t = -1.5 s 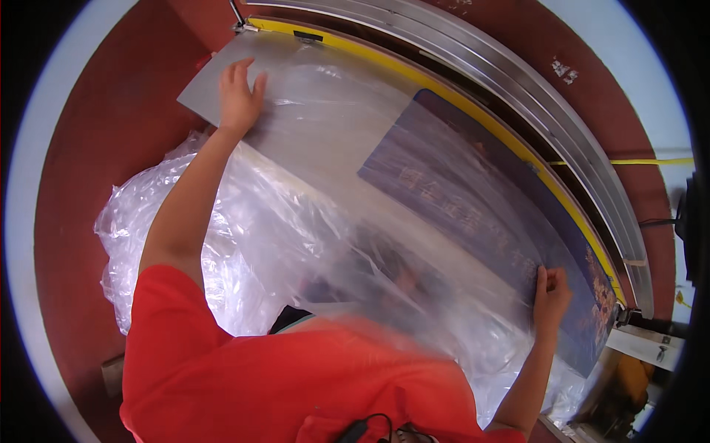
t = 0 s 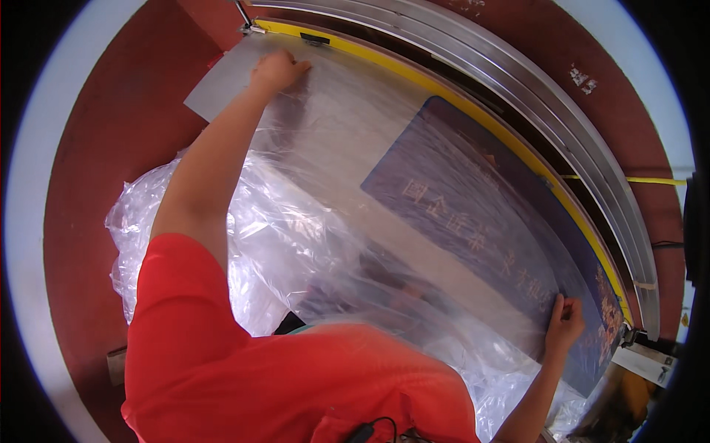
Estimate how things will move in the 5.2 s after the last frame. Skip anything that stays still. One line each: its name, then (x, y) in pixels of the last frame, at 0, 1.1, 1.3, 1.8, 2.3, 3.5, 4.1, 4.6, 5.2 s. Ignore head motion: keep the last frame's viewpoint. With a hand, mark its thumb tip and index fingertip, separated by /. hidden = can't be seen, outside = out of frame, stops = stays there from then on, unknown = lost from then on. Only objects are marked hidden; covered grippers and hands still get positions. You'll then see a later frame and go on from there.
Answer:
large clear plastic bag: (383, 227) (491, 318) (469, 299) (455, 297) (450, 304) (476, 251) (469, 243) (502, 294) (449, 315)
left hand: (305, 61)/(291, 61) (232, 60)/(227, 57) (230, 60)/(224, 58) (211, 74)/(206, 68) (164, 78)/(170, 73) (272, 25)/(271, 27) (238, 18)/(245, 26) (589, 258)/(580, 245) (168, 87)/(172, 88)

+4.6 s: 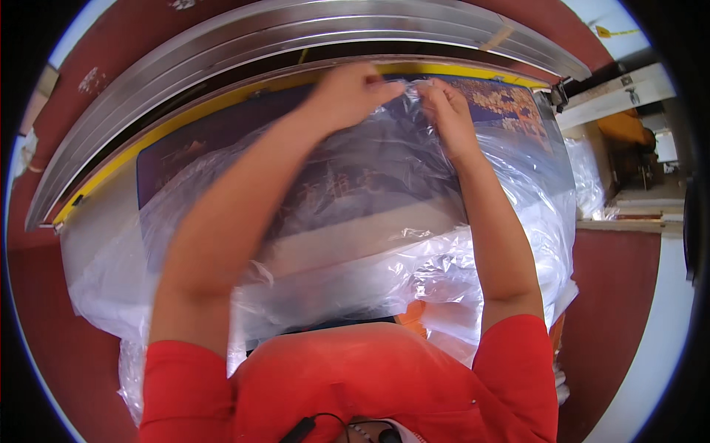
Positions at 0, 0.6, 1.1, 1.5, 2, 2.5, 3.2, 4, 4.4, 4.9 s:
large clear plastic bag: (338, 216) (346, 262) (332, 218) (254, 252) (235, 279) (240, 283) (322, 247) (324, 257) (299, 211) (285, 206)
left hand: (394, 90)/(375, 90) (63, 308)/(66, 305) (77, 212)/(75, 214) (85, 227)/(80, 226) (82, 225)/(83, 228) (82, 226)/(77, 227) (80, 239)/(77, 242) (49, 282)/(53, 275) (70, 199)/(73, 200) (76, 192)/(78, 202)
right hand: (423, 89)/(417, 96) (399, 196)/(395, 188) (533, 142)/(544, 126) (545, 135)/(549, 121) (156, 345)/(155, 309) (554, 246)/(552, 236) (506, 173)/(518, 142) (478, 139)/(484, 137) (494, 76)/(495, 86) (497, 71)/(496, 78)

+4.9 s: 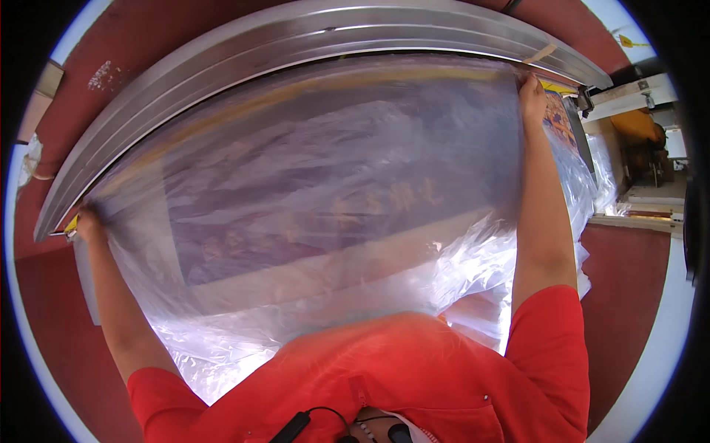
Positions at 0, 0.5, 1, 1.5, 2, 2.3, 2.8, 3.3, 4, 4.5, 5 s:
large clear plastic bag: (322, 210) (326, 212) (359, 221) (400, 253) (410, 255) (390, 213) (289, 265) (254, 301) (357, 252) (367, 233) (373, 236)
left hand: (86, 202)/(89, 212) (77, 202)/(82, 201) (189, 127)/(186, 133) (165, 180)/(166, 176) (74, 259)/(69, 256) (86, 227)/(80, 225) (97, 235)/(93, 236) (99, 225)/(96, 228) (95, 226)/(92, 228) (94, 235)/(92, 238) (92, 253)/(92, 256)
right hand: (529, 73)/(525, 78) (509, 72)/(508, 78) (461, 101)/(456, 103) (414, 175)/(424, 164) (637, 177)/(632, 178) (577, 139)/(581, 121) (547, 109)/(547, 92) (190, 367)/(182, 345) (588, 210)/(580, 219) (493, 155)/(510, 123) (503, 149)/(526, 116)

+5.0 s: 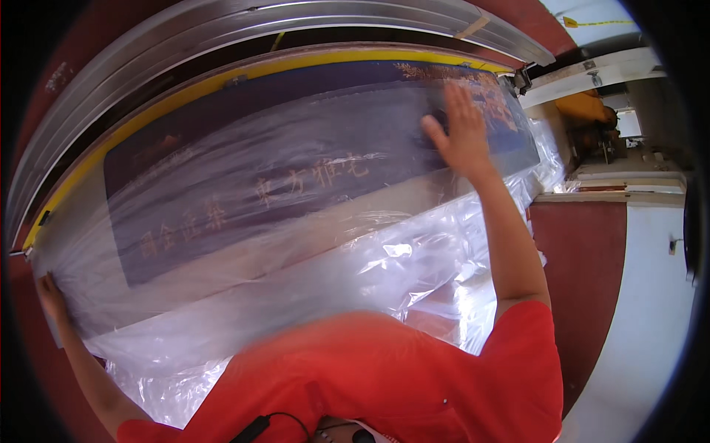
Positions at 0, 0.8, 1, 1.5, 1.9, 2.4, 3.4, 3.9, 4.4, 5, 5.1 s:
large clear plastic bag: (305, 221) (303, 221) (300, 224) (303, 224) (281, 209) (259, 191) (271, 208) (317, 241) (355, 228) (292, 247) (293, 243)
left hand: (47, 275)/(47, 279) (48, 284)/(48, 287) (48, 289)/(48, 293) (49, 298)/(49, 299) (30, 282)/(32, 281) (33, 224)/(33, 230) (21, 251)/(26, 247) (267, 123)/(251, 111) (409, 104)/(392, 100) (51, 370)/(53, 367) (51, 371)/(51, 369)
right hand: (429, 120)/(451, 88) (446, 120)/(467, 103) (385, 157)/(405, 110) (444, 88)/(450, 81) (459, 73)/(457, 82) (452, 51)/(460, 63) (357, 71)/(367, 59) (301, 236)/(297, 170) (364, 245)/(379, 191) (315, 173)/(310, 152) (348, 160)/(340, 140)

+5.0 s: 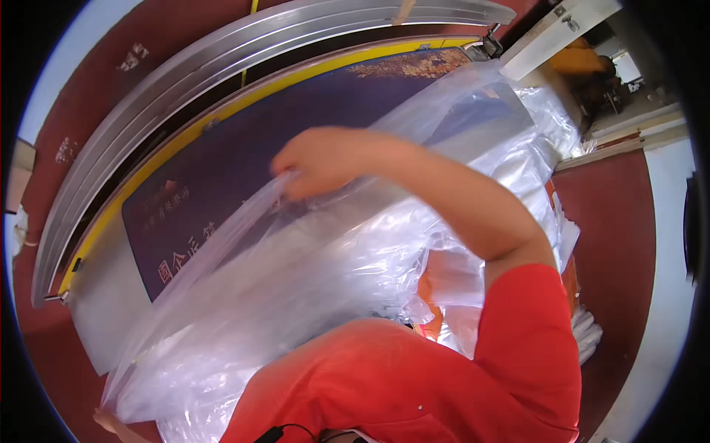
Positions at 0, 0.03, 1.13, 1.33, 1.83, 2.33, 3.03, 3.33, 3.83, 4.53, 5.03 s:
large clear plastic bag: (305, 260) (305, 256) (274, 253) (246, 270) (195, 339) (173, 339) (271, 245) (269, 246) (273, 260) (286, 279) (257, 230)
left hand: (90, 393)/(93, 390) (90, 393)/(90, 392) (83, 307)/(78, 307) (88, 301)/(80, 297) (80, 297)/(87, 295) (83, 296)/(90, 295) (82, 301)/(82, 303) (84, 311)/(86, 315) (83, 316)/(85, 316) (82, 380)/(84, 367) (68, 262)/(69, 266)
right hand: (291, 187)/(289, 169) (321, 169)/(315, 153) (458, 100)/(459, 78) (464, 86)/(466, 72) (294, 351)/(279, 320) (190, 404)/(188, 394) (514, 133)/(524, 102) (502, 114)/(513, 104) (463, 125)/(481, 103) (378, 122)/(387, 118) (389, 39)/(396, 49)

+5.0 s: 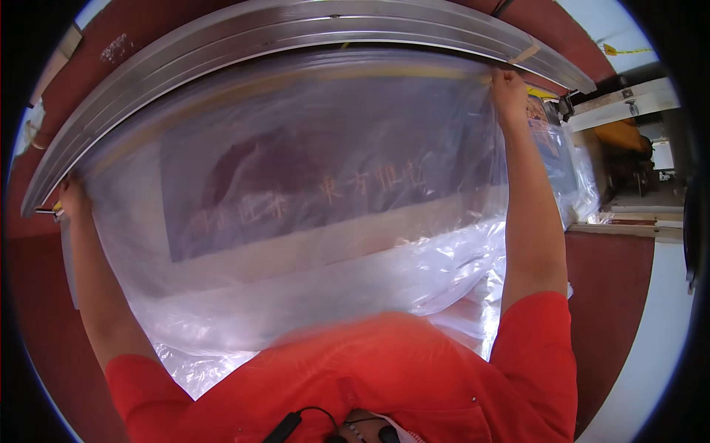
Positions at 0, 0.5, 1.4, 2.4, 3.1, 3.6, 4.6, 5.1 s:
large clear plastic bag: (305, 205) (300, 207) (315, 224) (311, 250) (306, 281) (303, 244) (288, 233) (293, 196)
left hand: (72, 181)/(71, 185) (77, 189)/(73, 196) (111, 165)/(107, 165) (108, 248)/(106, 261) (105, 268)/(104, 280) (114, 224)/(111, 235) (64, 231)/(72, 228) (99, 151)/(101, 159)
right hand: (488, 68)/(489, 78) (494, 70)/(495, 77) (399, 96)/(396, 94) (424, 222)/(453, 173) (468, 167)/(478, 158) (457, 109)/(469, 95) (468, 101)/(467, 109) (456, 64)/(467, 76)

